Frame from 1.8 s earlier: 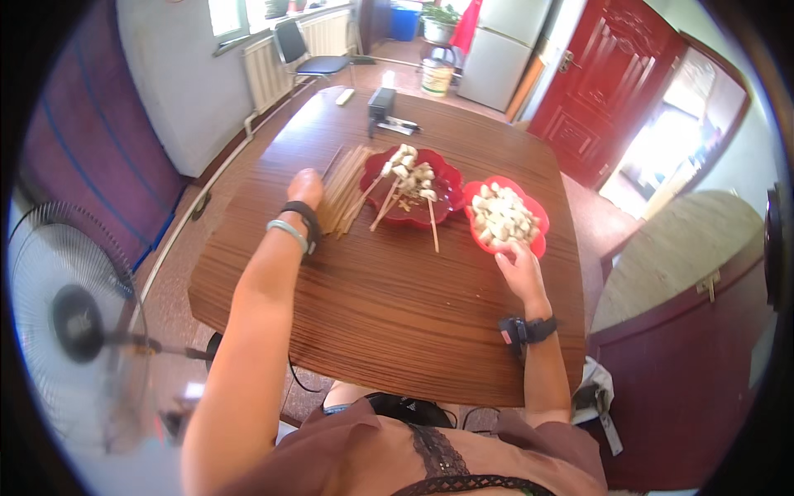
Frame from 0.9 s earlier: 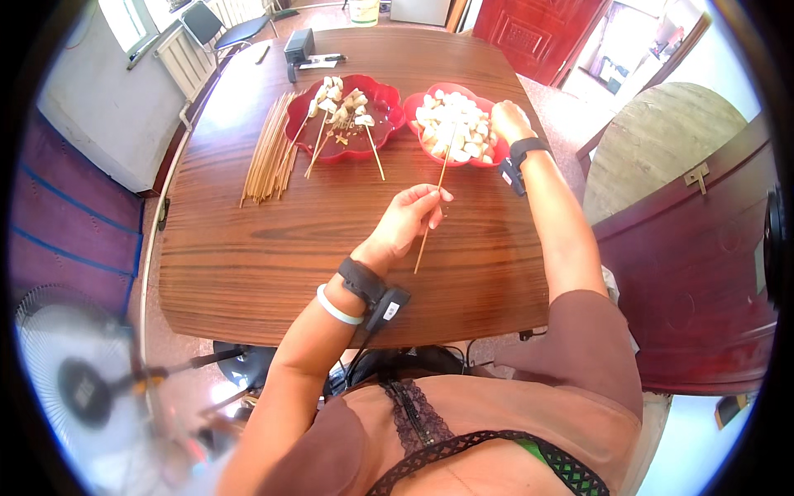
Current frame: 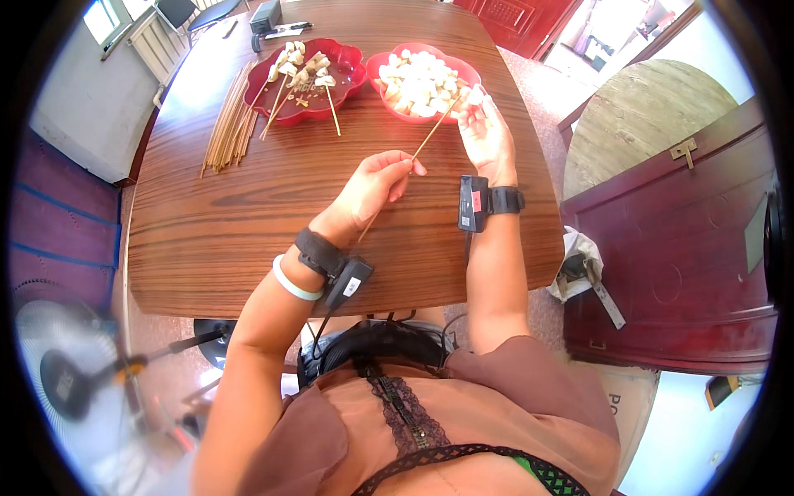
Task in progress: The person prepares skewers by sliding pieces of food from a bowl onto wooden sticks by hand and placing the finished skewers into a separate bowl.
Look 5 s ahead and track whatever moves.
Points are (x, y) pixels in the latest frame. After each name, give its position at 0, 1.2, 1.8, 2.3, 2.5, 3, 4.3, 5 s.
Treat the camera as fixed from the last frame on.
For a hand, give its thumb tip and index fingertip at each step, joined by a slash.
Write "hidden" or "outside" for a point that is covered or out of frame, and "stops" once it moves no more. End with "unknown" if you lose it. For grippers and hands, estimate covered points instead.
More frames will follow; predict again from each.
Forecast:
wooden skewer: (409, 161) (404, 168) (403, 167) (401, 161) (398, 156) (387, 163) (398, 168) (398, 169)
white food chunk: (474, 97) (458, 93) (455, 92) (424, 101) (411, 109) (390, 120) (398, 124) (397, 125)
left hand: (412, 162)/(424, 173) (408, 164)/(421, 178) (408, 162)/(422, 174) (404, 156)/(419, 168) (399, 150)/(415, 162) (389, 144)/(408, 149) (400, 161)/(418, 152) (399, 162)/(417, 154)
right hand: (485, 98)/(478, 88) (466, 90)/(459, 86) (463, 88)/(454, 84) (437, 90)/(425, 91) (422, 98)/(408, 101) (474, 88)/(468, 87) (471, 94)/(472, 87) (467, 93)/(469, 88)

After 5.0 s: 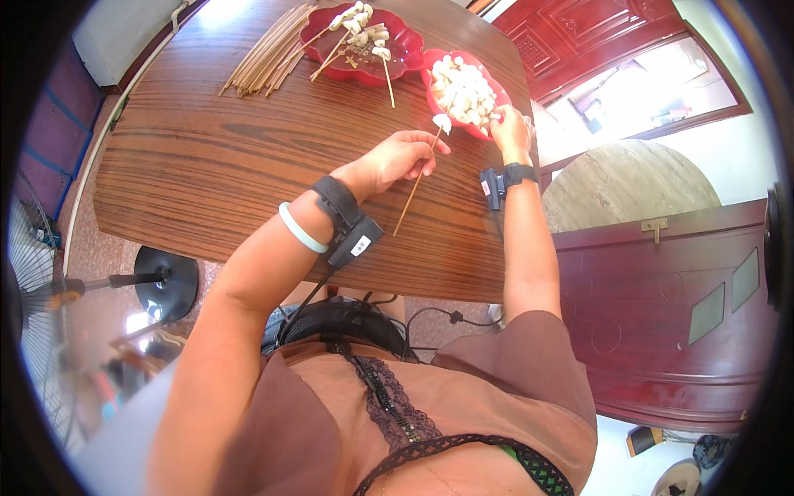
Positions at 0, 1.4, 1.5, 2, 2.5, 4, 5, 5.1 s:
white food chunk: (442, 123) (450, 131) (453, 131) (458, 142) stops
white food chunk: hidden (500, 123) (505, 123) (494, 119) (492, 120) (467, 124) stops
left hand: (432, 156)/(448, 155) (433, 155)/(448, 160) (435, 157)/(449, 160) (439, 163)/(451, 171) (441, 163)/(448, 175) (440, 161)/(450, 170) stops
right hand: (495, 117)/(497, 114) (500, 123)/(522, 113) (504, 125)/(525, 116) (501, 123)/(490, 114) (501, 121)/(489, 117) (478, 125)/(462, 119) stops

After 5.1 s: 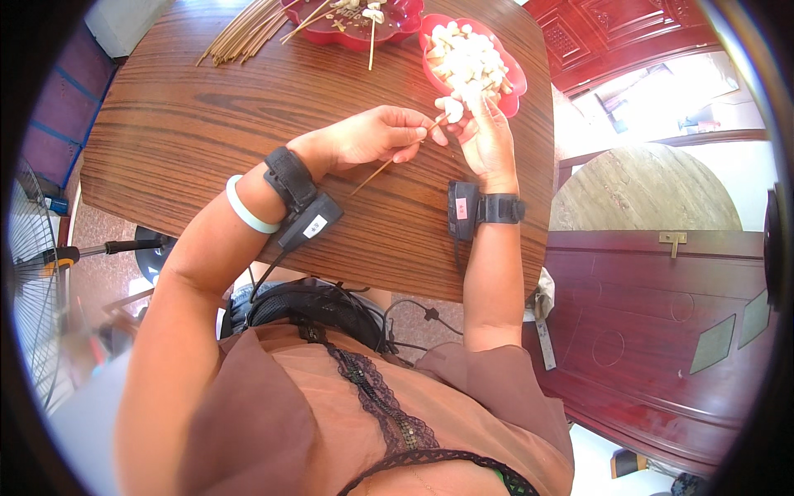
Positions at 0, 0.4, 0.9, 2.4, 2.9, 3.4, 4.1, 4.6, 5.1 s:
wooden skewer: (418, 135) (433, 143) (426, 113) (430, 114) (435, 119) stops
white food chunk: (452, 110) (477, 110) (456, 80) (465, 81) (478, 92) stops
white food chunk: (470, 97) (490, 99) (465, 69) (475, 70) (489, 85) stops
left hand: (429, 134)/(445, 145) (431, 153)/(446, 155) (420, 126)/(438, 127) (418, 128)/(436, 129) (421, 126)/(436, 136) (420, 127)/(434, 135) unknown
right hand: (480, 93)/(456, 93) (506, 95)/(485, 88) (522, 100)/(533, 90) (520, 68)/(508, 58) (522, 76)/(514, 65) (520, 74)/(513, 63) (520, 74)/(512, 62) (521, 77)/(515, 67) (521, 77)/(516, 70)

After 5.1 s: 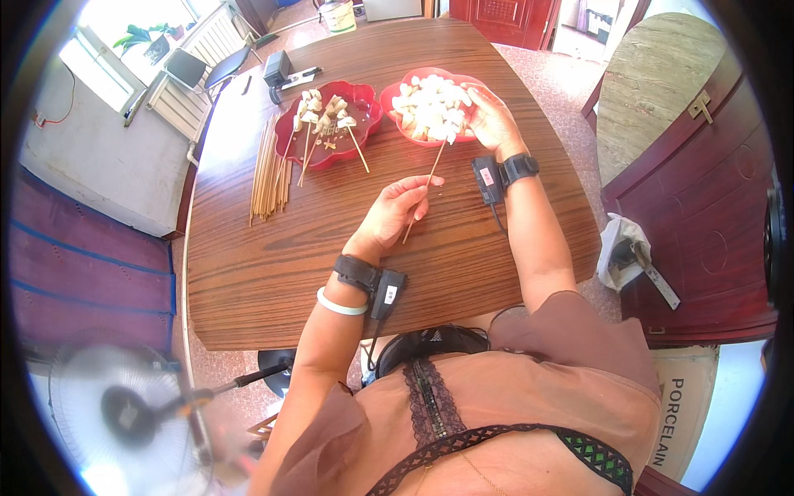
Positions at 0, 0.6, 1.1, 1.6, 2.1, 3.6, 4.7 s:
wooden skewer: (433, 171) (435, 171) (436, 169) (438, 166) (439, 164) (318, 162) (322, 153)
white food chunk: (448, 134) (450, 131) (452, 129) (453, 127) (455, 125) (324, 122) hidden
white food chunk: (453, 123) (454, 120) (456, 118) (458, 116) (460, 114) (326, 109) hidden
white food chunk: (464, 95) (466, 94) (465, 95) (464, 96) (467, 95) (329, 97) hidden

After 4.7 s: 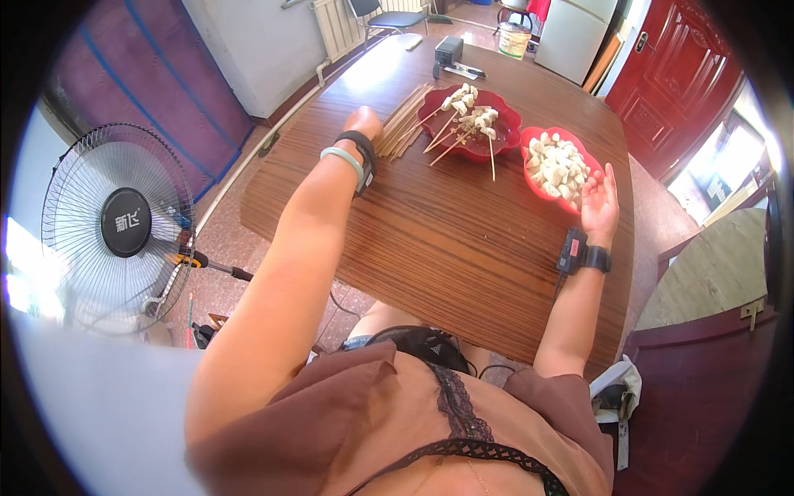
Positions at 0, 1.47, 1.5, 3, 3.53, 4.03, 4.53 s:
left hand: (371, 123)/(368, 123) (543, 234)/(548, 238) (542, 232)/(547, 237) (546, 224)/(554, 237) stops
right hand: (607, 179)/(607, 163) (613, 175)/(613, 163) (607, 166)/(606, 156) (601, 170)/(593, 163) stops

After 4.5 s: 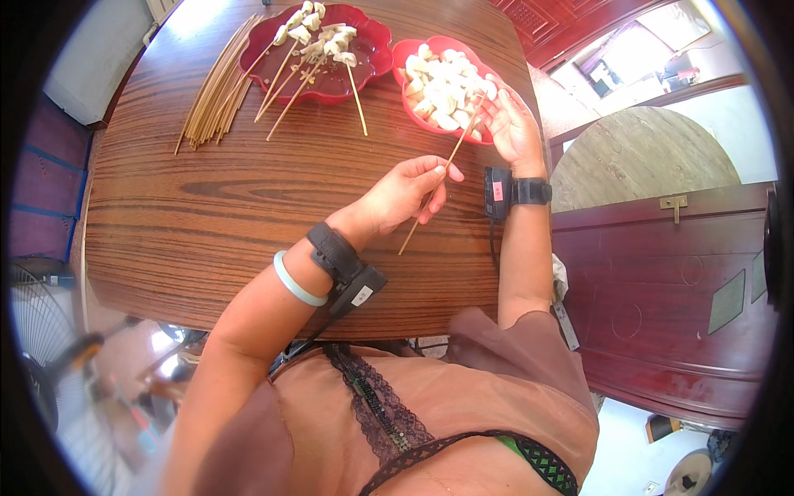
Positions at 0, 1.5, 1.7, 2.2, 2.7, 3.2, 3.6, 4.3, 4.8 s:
white food chunk: (488, 89) (485, 100) (481, 106) (470, 129) stops
left hand: (444, 167)/(460, 180) (450, 184)/(465, 180) stops
right hand: (501, 94)/(489, 78) (500, 99)/(489, 81) (491, 105)/(478, 87) (473, 126)/(460, 106) (470, 131)/(458, 113) (472, 126)/(459, 112) (510, 93)/(505, 89) (500, 91)/(507, 87) (496, 93)/(498, 84)

